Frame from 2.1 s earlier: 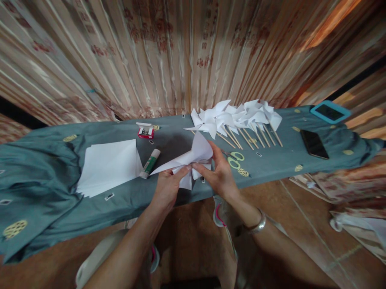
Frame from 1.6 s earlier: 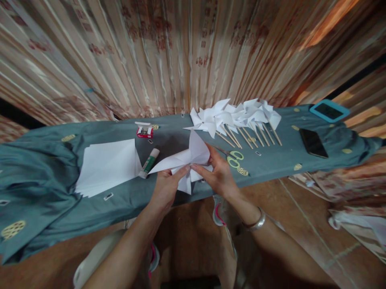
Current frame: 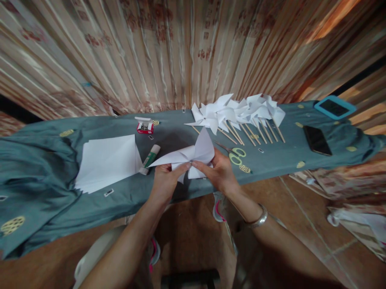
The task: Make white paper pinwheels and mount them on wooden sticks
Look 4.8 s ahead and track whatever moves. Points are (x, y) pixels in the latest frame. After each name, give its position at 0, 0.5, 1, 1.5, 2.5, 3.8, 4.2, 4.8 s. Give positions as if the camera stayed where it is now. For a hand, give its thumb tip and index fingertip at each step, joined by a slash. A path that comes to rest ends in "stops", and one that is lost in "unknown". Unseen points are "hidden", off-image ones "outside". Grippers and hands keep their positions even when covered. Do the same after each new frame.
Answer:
white paper pinwheel: (191, 160) (191, 160) (191, 161) (190, 161) (190, 161) (221, 143) (242, 140) (243, 139)
wooden stick: (197, 131) (197, 131) (197, 131) (197, 131) (197, 131) hidden (204, 134) (199, 145)
left hand: (193, 162)/(189, 159) (193, 162)/(189, 160) (192, 161)/(189, 160) (191, 161)/(187, 160) (191, 163)/(188, 162) (199, 158)/(201, 154) (215, 156)/(221, 148) (202, 159)/(208, 157)
right hand: (192, 162)/(197, 151) (192, 162)/(197, 151) (192, 162)/(196, 153) (191, 162)/(195, 154) (192, 162)/(195, 153) (224, 144)/(226, 140) (245, 139)/(247, 136) (247, 137)/(247, 134)

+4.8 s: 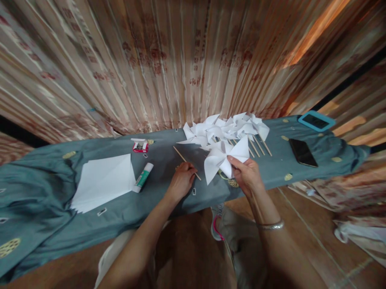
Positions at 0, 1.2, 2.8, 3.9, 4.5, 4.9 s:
white paper pinwheel: (226, 157) (221, 158) (170, 198) (158, 214) (169, 204) (163, 218)
wooden stick: (187, 163) (178, 186) hidden (153, 197) (152, 197) (142, 204)
left hand: (193, 175)/(199, 173) (188, 188)/(192, 191) (178, 178)/(180, 178) (161, 194)/(161, 203) (165, 208)/(170, 196) (169, 204)/(174, 197)
right hand: (227, 156)/(229, 152) (222, 157)/(227, 153) (169, 205)/(171, 196) (182, 219)/(157, 203) (174, 204)/(169, 196) (176, 215)/(161, 197)

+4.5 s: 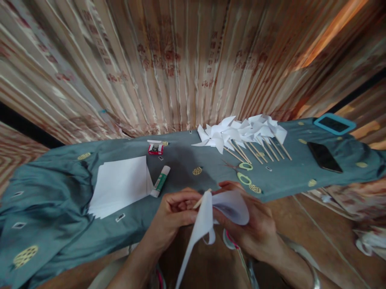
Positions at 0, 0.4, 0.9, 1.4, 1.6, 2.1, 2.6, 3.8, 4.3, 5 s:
white paper pinwheel: (211, 213) (209, 230) (214, 229) (203, 232) (202, 229) (204, 226) (207, 225) (205, 216) (205, 216) (204, 226)
wooden stick: (196, 206) (183, 213) (181, 211) (185, 197) (183, 197) (190, 196) (194, 200) (195, 199) (195, 202) (193, 205)
left hand: (204, 217)/(204, 203) (204, 212)/(207, 204) (205, 211)/(204, 202) (192, 193)/(201, 188) (190, 192)/(197, 188) (197, 194)/(198, 196) (199, 198)/(201, 194) (198, 199)/(200, 196) (196, 202)/(201, 198) (194, 205)/(199, 201)
right hand: (215, 213)/(210, 204) (221, 226)/(204, 205) (216, 217)/(206, 206) (217, 215)/(199, 209) (215, 214)/(200, 208) (214, 210)/(201, 203) (217, 208)/(200, 201) (212, 200)/(203, 199) (212, 201)/(205, 201) (215, 217)/(205, 207)

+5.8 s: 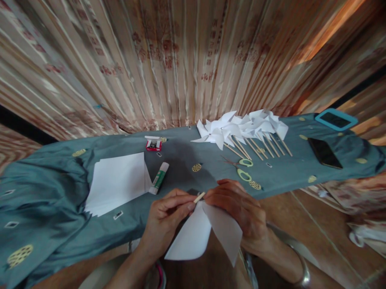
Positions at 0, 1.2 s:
white paper pinwheel: (206, 225) (206, 195)
right hand: (214, 214)/(206, 205) (202, 196)/(204, 194)

